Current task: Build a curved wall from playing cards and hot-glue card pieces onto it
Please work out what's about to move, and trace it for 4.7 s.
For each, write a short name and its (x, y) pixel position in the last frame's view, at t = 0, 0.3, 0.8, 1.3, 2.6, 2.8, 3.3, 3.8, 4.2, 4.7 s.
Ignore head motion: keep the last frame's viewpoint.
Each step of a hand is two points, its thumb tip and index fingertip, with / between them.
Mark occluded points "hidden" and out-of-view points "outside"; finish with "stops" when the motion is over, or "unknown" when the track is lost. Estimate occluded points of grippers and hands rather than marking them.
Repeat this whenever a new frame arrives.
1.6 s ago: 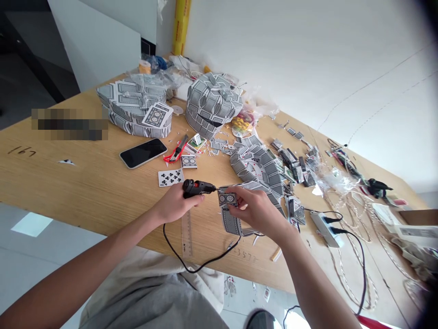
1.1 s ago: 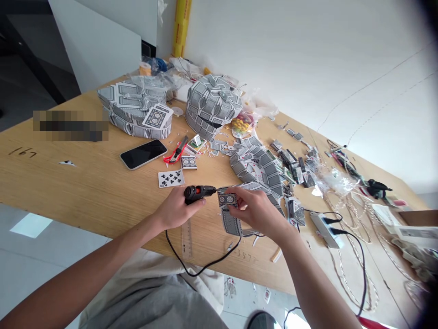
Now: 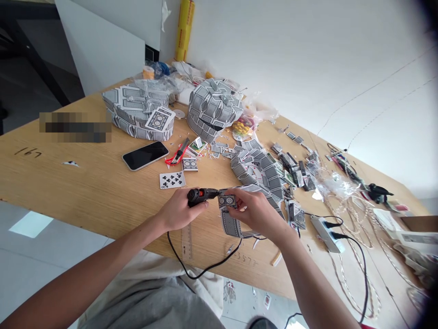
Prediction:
black hot glue gun: (199, 196) (198, 196) (200, 196) (198, 195) (200, 196) (194, 193) (186, 159) (184, 162) (181, 159) (181, 159)
curved wall of playing cards: (231, 223) (229, 223) (229, 223) (229, 223) (229, 225) (231, 225) (224, 218) (219, 216) stops
left hand: (208, 203)/(197, 209) (206, 203)/(198, 208) (206, 204)/(198, 209) (204, 204)/(197, 208) (205, 204)/(200, 209) (202, 202)/(194, 209) (194, 167)/(190, 176) (188, 170)/(186, 180) (186, 167)/(185, 176) (186, 166)/(186, 177)
right hand: (230, 207)/(223, 196) (230, 208)/(222, 197) (229, 209)/(221, 197) (230, 209)/(221, 198) (229, 209)/(220, 199) (231, 209)/(221, 199) (224, 203)/(216, 194) (219, 202)/(212, 193) stops

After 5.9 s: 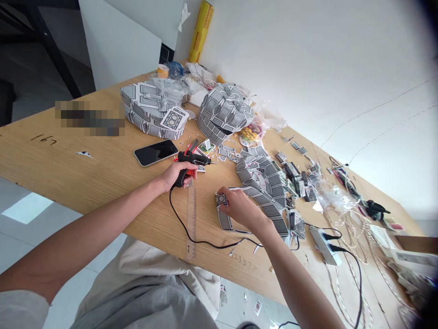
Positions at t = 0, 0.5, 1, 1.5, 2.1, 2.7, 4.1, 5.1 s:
black hot glue gun: (192, 158) (192, 159) (192, 158) (192, 159) (192, 158) (192, 158) (203, 193) (217, 207)
curved wall of playing cards: (224, 218) (225, 218) (223, 219) (223, 219) (223, 219) (223, 220) (241, 217) (243, 220)
left hand: (197, 166)/(195, 177) (197, 166)/(195, 178) (196, 166)/(195, 176) (196, 167)/(194, 175) (196, 167)/(194, 175) (196, 166)/(194, 177) (210, 202)/(203, 206) (224, 215)/(214, 221)
right hand: (225, 205)/(219, 194) (225, 204)/(218, 192) (223, 206)/(219, 190) (231, 202)/(228, 193) (226, 206)/(223, 194) (225, 205)/(219, 194) (244, 203)/(235, 190) (244, 204)/(237, 190)

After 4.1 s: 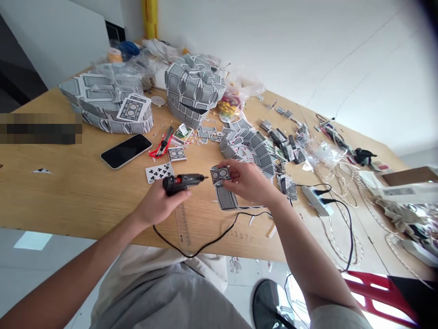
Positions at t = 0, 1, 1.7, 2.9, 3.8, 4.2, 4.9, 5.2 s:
black hot glue gun: (181, 183) (199, 193) (197, 194) (180, 184) (187, 184) stops
curved wall of playing cards: (226, 196) (228, 199) (227, 198) (228, 204) (224, 209) stops
left hand: (189, 190)/(183, 196) (207, 199)/(198, 207) (205, 200)/(196, 207) (190, 192)/(182, 200) (195, 193)/(188, 201) stops
right hand: (226, 182)/(216, 171) (227, 183)/(217, 171) (227, 183)/(217, 172) (229, 190)/(216, 179) (224, 194)/(213, 184) stops

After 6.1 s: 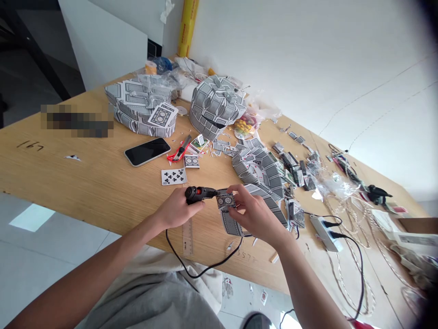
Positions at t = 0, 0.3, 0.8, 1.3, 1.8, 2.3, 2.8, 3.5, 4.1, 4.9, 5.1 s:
black hot glue gun: (198, 194) (196, 192) (204, 214) (209, 214) (210, 214) (210, 215) (209, 216) (204, 215) (192, 151) (187, 153) (188, 154)
curved wall of playing cards: (231, 222) (231, 221) (233, 220) (233, 221) (232, 221) (231, 221) (230, 221) (230, 220) (225, 220) (221, 211) (221, 211)
left hand: (204, 203)/(197, 206) (200, 201)/(196, 204) (205, 219)/(198, 223) (210, 219)/(203, 222) (211, 218)/(203, 222) (210, 219)/(203, 221) (209, 219)/(204, 221) (202, 220)/(197, 223) (200, 162)/(195, 169) (192, 161)/(190, 169) (193, 163)/(191, 170)
right hand: (232, 208)/(227, 197) (232, 207)/(222, 194) (234, 204)/(225, 191) (233, 205)/(225, 191) (232, 205)/(225, 191) (231, 203)/(225, 192) (231, 203)/(224, 191) (231, 204)/(224, 192) (228, 205)/(219, 194) (224, 208)/(223, 188) (242, 211)/(240, 204)

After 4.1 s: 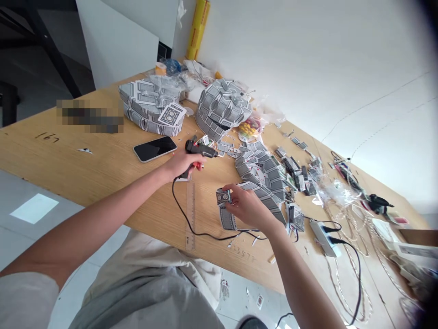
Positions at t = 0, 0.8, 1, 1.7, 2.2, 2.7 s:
black hot glue gun: (199, 150) (194, 151) (195, 153) (199, 154) (203, 158) (202, 158)
curved wall of playing cards: (227, 218) (224, 208) stops
right hand: (230, 204)/(222, 193) (227, 206)/(226, 187) (244, 209)/(243, 203) (246, 229)/(251, 247) (280, 249)/(283, 248) (295, 257)/(296, 253)

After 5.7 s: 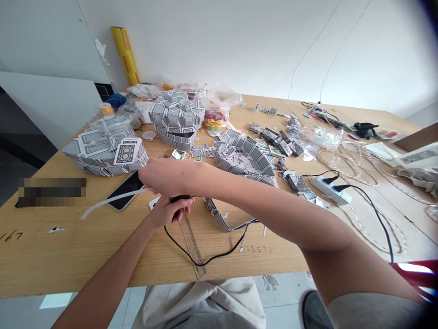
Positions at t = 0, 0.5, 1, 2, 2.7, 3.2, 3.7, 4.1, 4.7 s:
black hot glue gun: (179, 197) (182, 197) (174, 209) (174, 182) (183, 190) (187, 196) (190, 205) stops
curved wall of playing cards: (218, 217) (218, 217) (218, 217) (218, 207) (226, 201) (226, 201) stops
long translucent glue stick: hidden hidden (123, 197) (125, 191) (134, 197) (142, 203) (144, 221) (149, 224) (147, 225)
left hand: (192, 201)/(193, 204) (194, 201)/(190, 205) (187, 197)/(184, 209) (182, 190)/(182, 197) (191, 198)/(190, 204) (196, 202)/(196, 209) (197, 209)/(197, 212) stops

